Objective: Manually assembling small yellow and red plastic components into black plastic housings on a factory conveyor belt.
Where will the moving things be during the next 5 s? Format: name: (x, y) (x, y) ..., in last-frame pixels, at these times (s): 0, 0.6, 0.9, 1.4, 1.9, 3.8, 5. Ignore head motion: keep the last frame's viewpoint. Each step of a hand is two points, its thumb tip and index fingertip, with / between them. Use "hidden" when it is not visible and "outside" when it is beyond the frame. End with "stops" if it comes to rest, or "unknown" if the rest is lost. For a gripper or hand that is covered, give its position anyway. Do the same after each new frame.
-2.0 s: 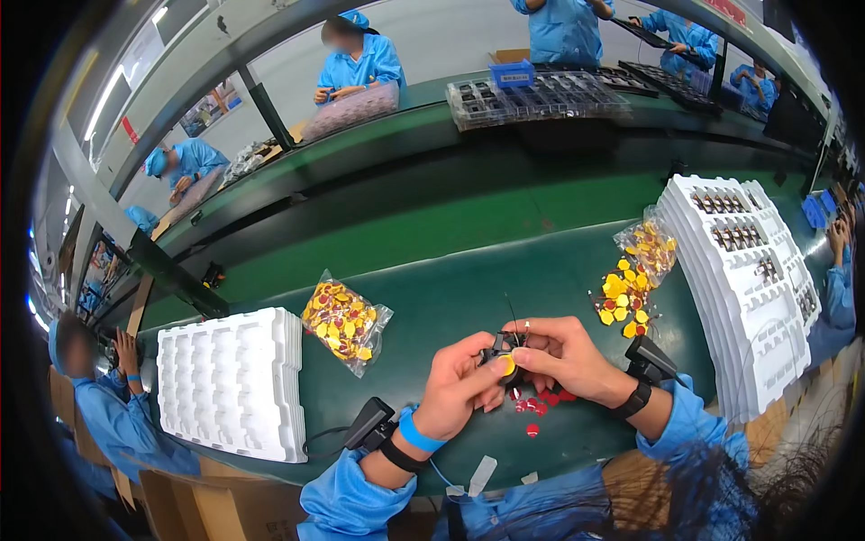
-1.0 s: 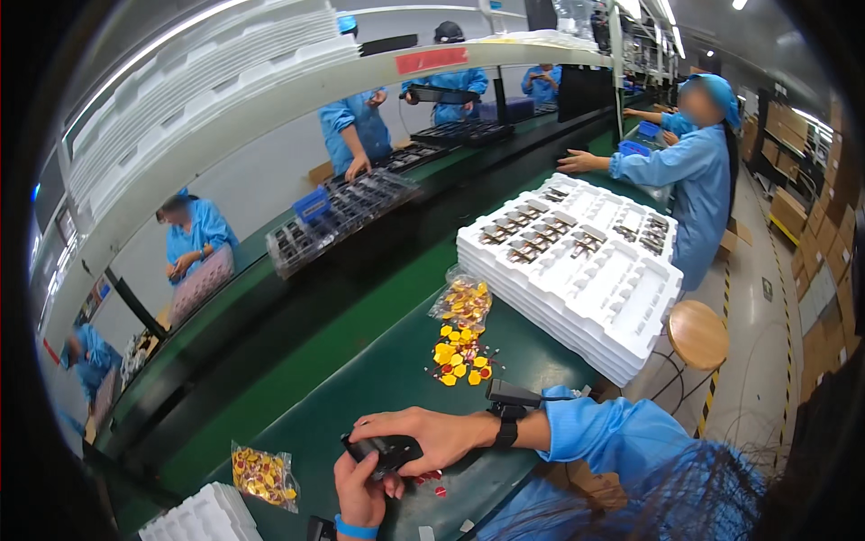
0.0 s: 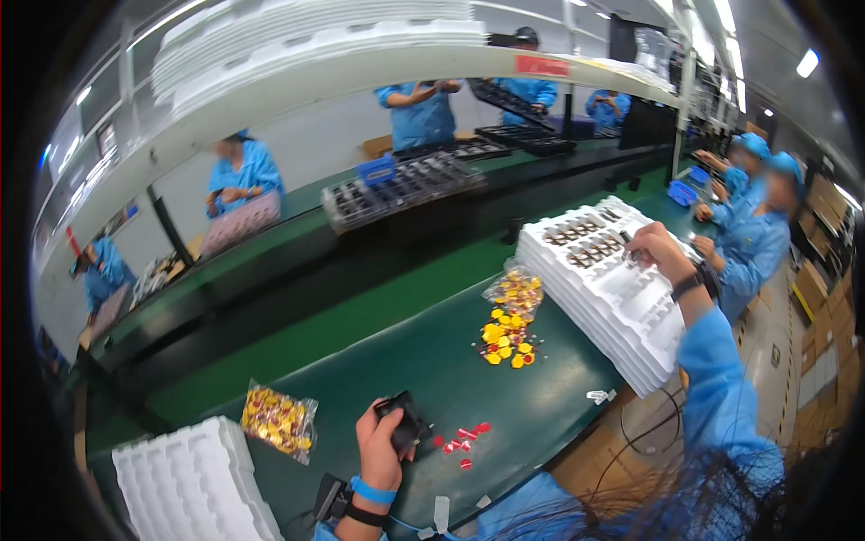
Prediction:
black plastic housing: (403, 421) (412, 402) (420, 412) (416, 421) (422, 418) (326, 312) (326, 312)
small circuit board: (635, 257) (410, 391) (410, 394) (412, 397) (415, 397) hidden hidden
left hand: (396, 410)/(397, 399) (397, 399)/(388, 408) (395, 401)/(385, 410) (402, 404)/(391, 411) (413, 410)/(402, 410) (428, 418)/(418, 429) (422, 420)/(412, 437)
right hand: (629, 246)/(637, 252) (417, 404)/(434, 401) (412, 406)/(426, 410) (413, 407)/(429, 412) (413, 411)/(432, 411) (423, 368)/(432, 366) (482, 339)/(481, 335)

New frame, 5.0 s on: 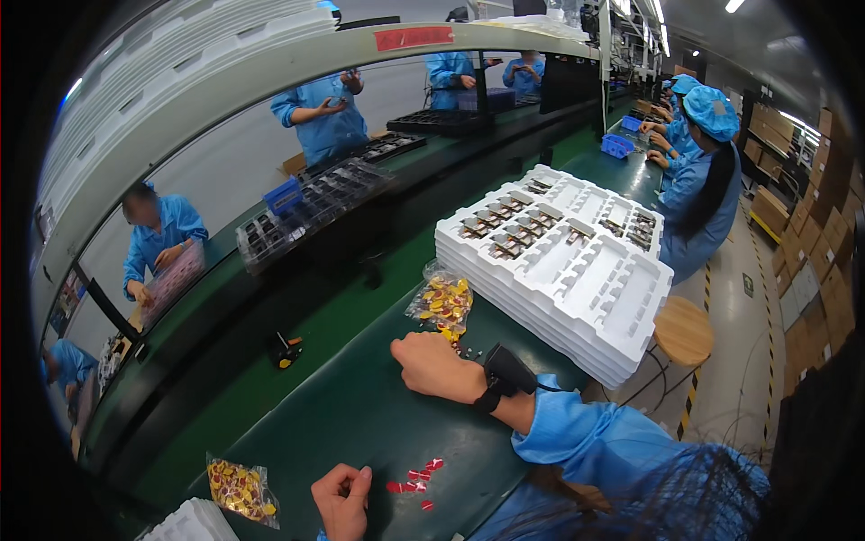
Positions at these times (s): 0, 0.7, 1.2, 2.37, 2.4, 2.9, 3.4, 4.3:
yellow coin battery with wire: hidden hidden hidden (363, 433) (362, 435) (361, 454) stops
left hand: (368, 470)/(364, 489) (367, 471)/(366, 483) (360, 471)/(355, 473) (354, 461)/(358, 460) (358, 458)/(362, 457) (360, 462)/(373, 464) (356, 461)/(370, 456) (366, 461)/(371, 454)
right hand: (411, 365)/(409, 361) (398, 364)/(403, 358) (366, 392)/(371, 387) (363, 450)/(354, 442) (369, 447)/(355, 436) (373, 466)/(366, 458) (366, 453)/(374, 458) (363, 442)/(369, 451)

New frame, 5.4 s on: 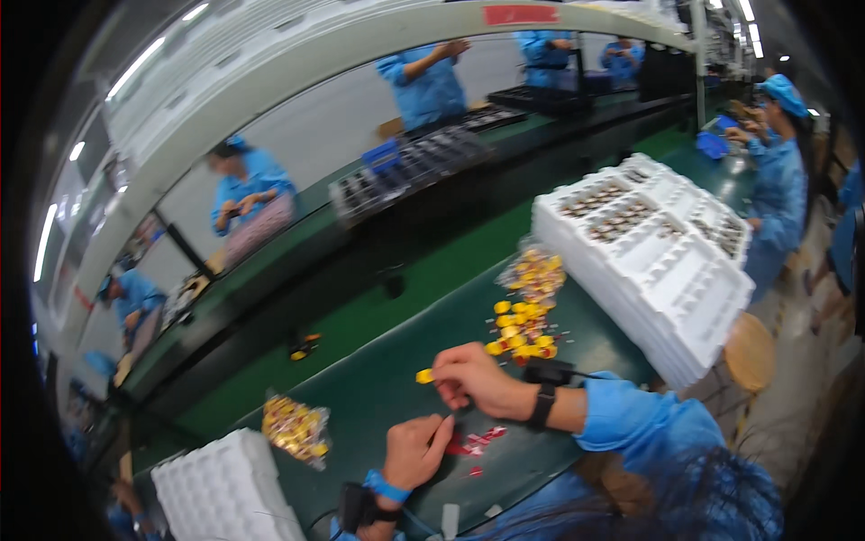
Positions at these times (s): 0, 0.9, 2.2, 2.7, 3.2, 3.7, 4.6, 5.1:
black plastic housing: (392, 283) (372, 292) (416, 417) (413, 422) (419, 426) (429, 427) (428, 432) (418, 428)
yellow coin battery with wire: (424, 376) (427, 361) (432, 432) (434, 431) (429, 445) (435, 443) hidden hidden
left hand: (455, 428)/(441, 440) (383, 296)/(368, 290) (444, 438)/(434, 426) (438, 440)/(433, 429) (418, 443)/(424, 442) (439, 451)/(433, 433) (430, 449)/(431, 442) (408, 423)/(422, 422)
right hand: (434, 375)/(440, 384) (432, 362)/(436, 371) (439, 430)/(447, 424) (444, 433)/(444, 421) (432, 447)/(413, 410) (438, 438)/(415, 411) (440, 448)/(418, 409) (438, 450)/(407, 409)

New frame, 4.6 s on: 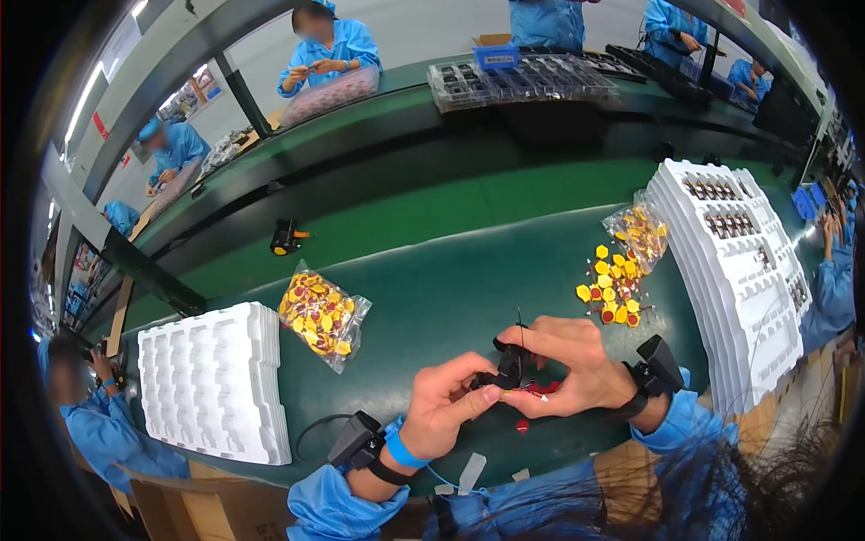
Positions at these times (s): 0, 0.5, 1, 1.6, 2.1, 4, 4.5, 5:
black plastic housing: (508, 369) (494, 359) (464, 348) (490, 356) (494, 364) (471, 347) (476, 353) (477, 358)
small circuit board: (762, 254) (762, 254) (762, 254) (759, 256) (758, 256) (525, 322) (509, 333) (506, 330)
left hand: (494, 388)/(494, 378) (475, 347)/(489, 349) (462, 347)/(465, 341) (489, 353)/(487, 341) (496, 357)/(494, 346) (474, 338)/(466, 340) (482, 345)/(464, 348) (487, 347)/(476, 354)
right hand: (507, 391)/(504, 336) (498, 390)/(486, 331) (778, 277)/(777, 274) (759, 255)/(769, 245) (757, 256)/(768, 253) (515, 322)/(528, 326) (505, 347)/(519, 345) (500, 345)/(511, 345)

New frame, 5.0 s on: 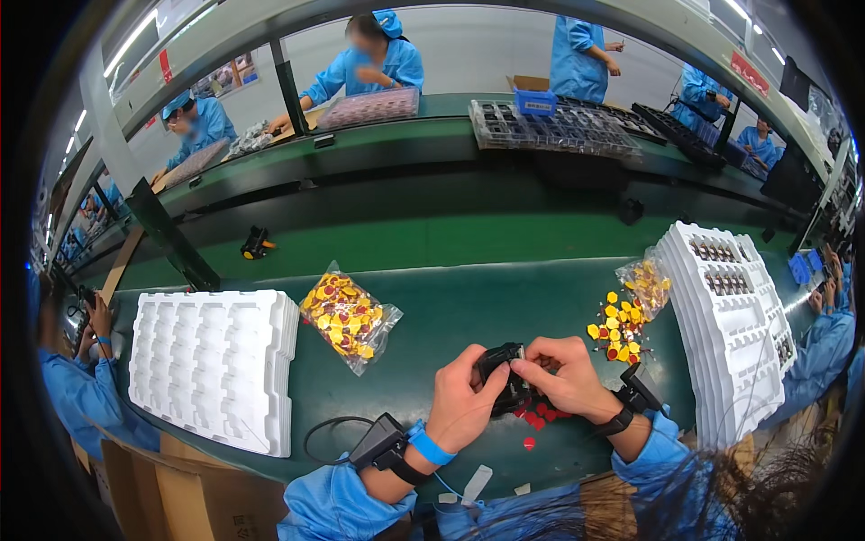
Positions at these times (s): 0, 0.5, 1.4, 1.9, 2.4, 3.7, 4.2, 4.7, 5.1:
black plastic housing: (501, 373) (504, 377) (507, 382) (502, 372) (517, 294) (462, 230) stops
small circuit board: (520, 356) (524, 361) (524, 366) (518, 356) (538, 287) hidden hidden hidden hidden
left hand: (507, 367)/(496, 372) (509, 371)/(500, 371) (510, 382)/(502, 380) (505, 365)/(497, 367) (498, 345)/(485, 338) (489, 363)/(486, 363) (489, 344)/(485, 339) (482, 333)/(477, 335) (486, 352)/(482, 361)
right hand: (518, 367)/(527, 368) (525, 371)/(530, 372) (525, 379)/(533, 380) (520, 372)/(524, 377) (538, 287)/(546, 297) (586, 329)/(590, 324) (544, 318)/(548, 308) (501, 372)/(494, 359) (505, 350)/(499, 336)

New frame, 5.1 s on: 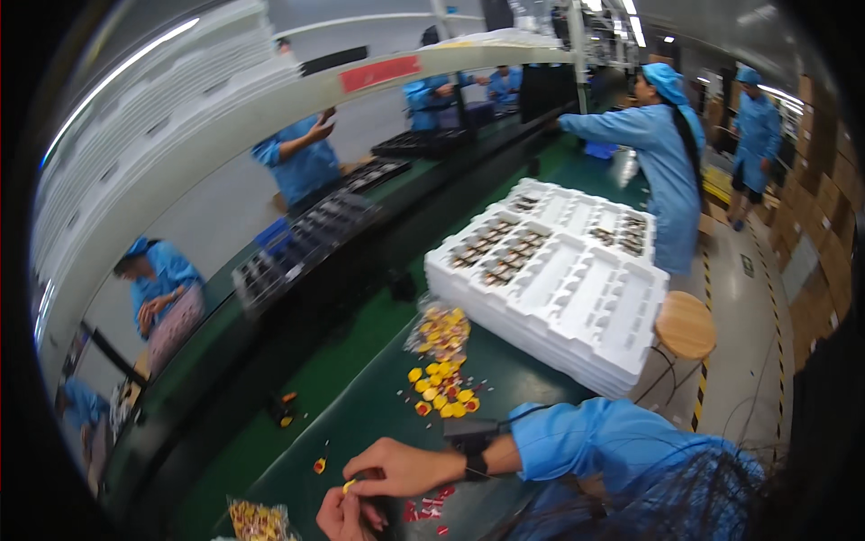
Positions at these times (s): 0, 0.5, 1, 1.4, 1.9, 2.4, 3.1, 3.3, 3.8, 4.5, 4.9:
black plastic housing: (300, 358) (300, 358) (300, 358) (300, 358) (300, 358) (300, 358) (303, 363) (308, 373) (314, 411) (334, 485) (338, 494)
yellow coin battery with wire: (349, 486) (363, 486) (368, 484) (373, 494) (359, 426) (357, 425) (353, 430) (352, 429) (354, 426) (367, 486) (379, 491)
left hand: (354, 493)/(362, 498) (356, 494)/(376, 493) (359, 493)/(381, 496) (361, 498)/(382, 504) (418, 508)/(405, 514) (362, 490)/(361, 502) (302, 378)/(303, 372) (295, 393)/(294, 386) (305, 377)/(294, 380) (378, 491)/(369, 481) (388, 501)/(378, 487)
right hand: (356, 489)/(348, 479) (371, 480)/(379, 491) (375, 477)/(385, 487) (377, 485)/(390, 495) (368, 421)/(379, 432) (364, 425)/(374, 435) (357, 429)/(367, 434) (356, 428)/(365, 432) (358, 426)/(368, 430) (373, 480)/(377, 481) (385, 487)/(389, 479)

